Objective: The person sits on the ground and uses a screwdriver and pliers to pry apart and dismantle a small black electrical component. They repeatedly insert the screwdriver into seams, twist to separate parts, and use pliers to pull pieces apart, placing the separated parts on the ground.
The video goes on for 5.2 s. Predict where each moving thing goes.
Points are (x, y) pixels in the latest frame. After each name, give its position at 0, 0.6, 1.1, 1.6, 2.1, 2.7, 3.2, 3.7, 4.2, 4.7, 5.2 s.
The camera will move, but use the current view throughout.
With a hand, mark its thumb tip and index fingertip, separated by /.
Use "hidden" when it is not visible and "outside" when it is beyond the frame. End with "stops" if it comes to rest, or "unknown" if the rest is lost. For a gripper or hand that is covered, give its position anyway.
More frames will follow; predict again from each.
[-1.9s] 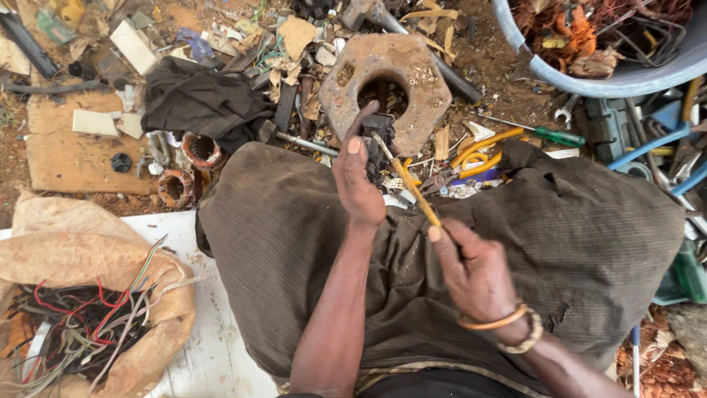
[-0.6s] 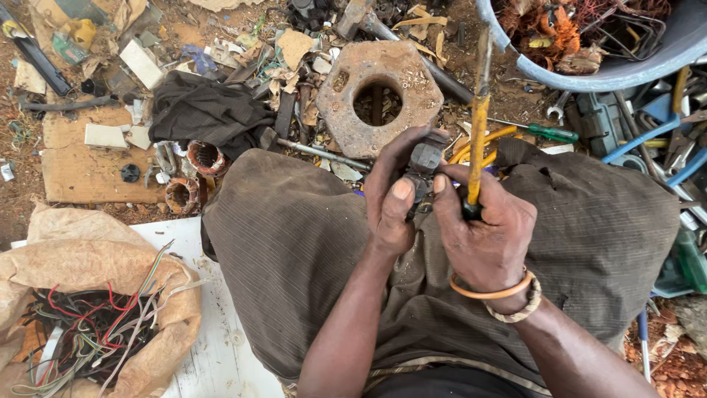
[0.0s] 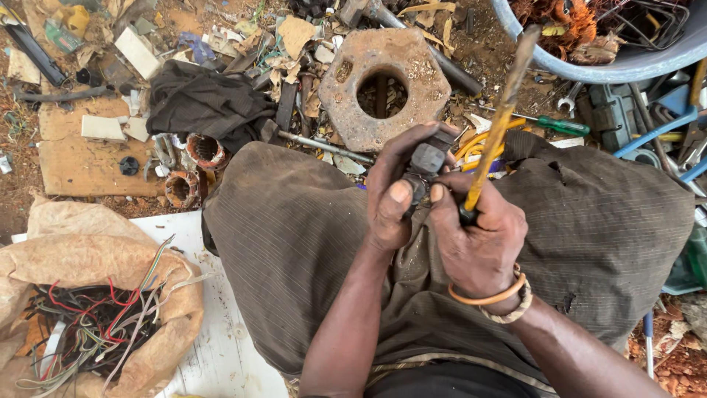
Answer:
black motor stator: (425, 168) (405, 149) (419, 139) (424, 152) (416, 177) (460, 179) (416, 78) (382, 66) (306, 73) (309, 61) (344, 78)
yellow-shafted screwdriver with green handle: (496, 133) (510, 113) (495, 141) stops
yellow-handled pliers: (467, 153) (467, 153) (467, 153) (467, 153) (467, 153) (467, 153) (467, 153) (467, 153) (467, 153) (514, 126) (500, 146)
left hand: (401, 185)/(427, 133) (383, 170)/(402, 110) (450, 167)/(394, 91) (456, 177)/(406, 112) (444, 196)/(391, 131) (445, 160)/(443, 145) (390, 41)/(402, 35) (368, 57)/(367, 36) (277, 51)/(291, 45) (280, 46)/(290, 35) (316, 59)/(329, 55)
right hand: (438, 189)/(444, 183) (470, 169)/(463, 150) (463, 157)/(469, 120) (470, 183)/(460, 167) (472, 207)/(467, 195) (532, 217)/(532, 197) (478, 108)/(464, 82) (452, 89)/(439, 60) (487, 187)/(474, 175) (499, 190)/(477, 160) (516, 171)/(521, 144)

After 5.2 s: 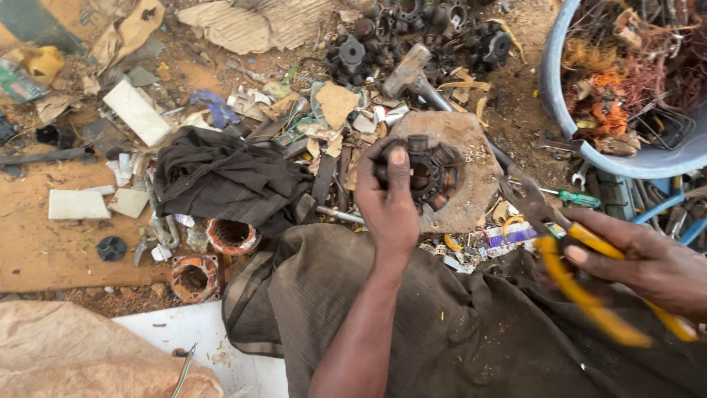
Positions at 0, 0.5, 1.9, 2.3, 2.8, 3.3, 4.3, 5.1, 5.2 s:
black motor stator: (422, 172) (431, 178) (435, 179) (448, 178) (439, 181) (435, 180) (444, 188) (474, 199) (473, 200)
yellow-handled pliers: (563, 238) (547, 215) (534, 216) (538, 220) (539, 227) (527, 231) (523, 235) (541, 228) (544, 227)
left hand: (397, 155)/(396, 143) (422, 167)/(407, 145) (425, 175)/(410, 155) (440, 174)/(442, 158) (438, 174)/(412, 153) (433, 179)/(410, 155) (427, 184)/(421, 164) (466, 191)/(453, 166) (461, 192)/(448, 166)
right hand: (568, 255)/(558, 223) (555, 237)/(544, 187) (526, 246)/(537, 211) (522, 256)/(547, 238) (538, 246)/(543, 208) (528, 253)/(529, 223) (505, 270)/(510, 248) (532, 241)/(532, 189) (535, 228)/(524, 199)

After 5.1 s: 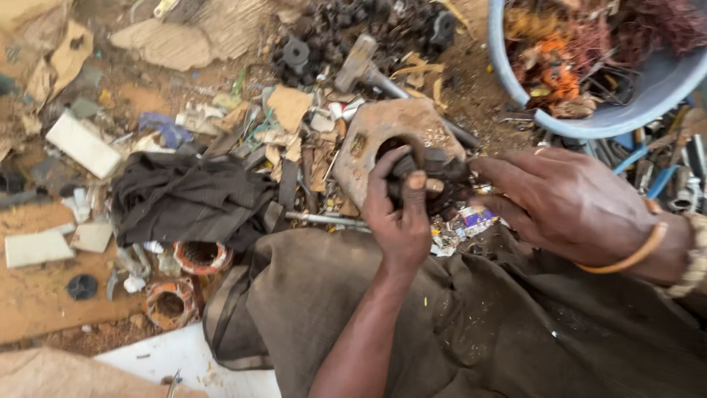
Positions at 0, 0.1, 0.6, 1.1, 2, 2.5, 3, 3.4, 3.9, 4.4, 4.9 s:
black motor stator: (429, 182) (428, 183) (427, 186) (427, 193) (435, 190) (446, 192) (452, 192) (466, 189) (472, 182) (471, 191) (432, 175)
yellow-handled pliers: (508, 215) (514, 216) (553, 218) stops
left hand: (419, 176)/(404, 151) (415, 176)/(400, 153) (410, 186)/(392, 159) (395, 199)/(386, 166) (419, 196)/(400, 166) (429, 196)/(415, 162) (437, 193)/(417, 162) (454, 201)/(435, 157) (488, 214)/(452, 158) (479, 213)/(460, 165) (406, 181)/(414, 154)
right hand: (492, 215)/(485, 163) (491, 202)/(477, 175) (464, 225)/(460, 212) (451, 250)/(452, 227) (475, 224)/(464, 157) (486, 214)/(473, 175) (495, 224)/(478, 209) (490, 227)/(489, 166) (505, 219)/(502, 160) (504, 225)/(501, 171) (513, 208)/(508, 136)

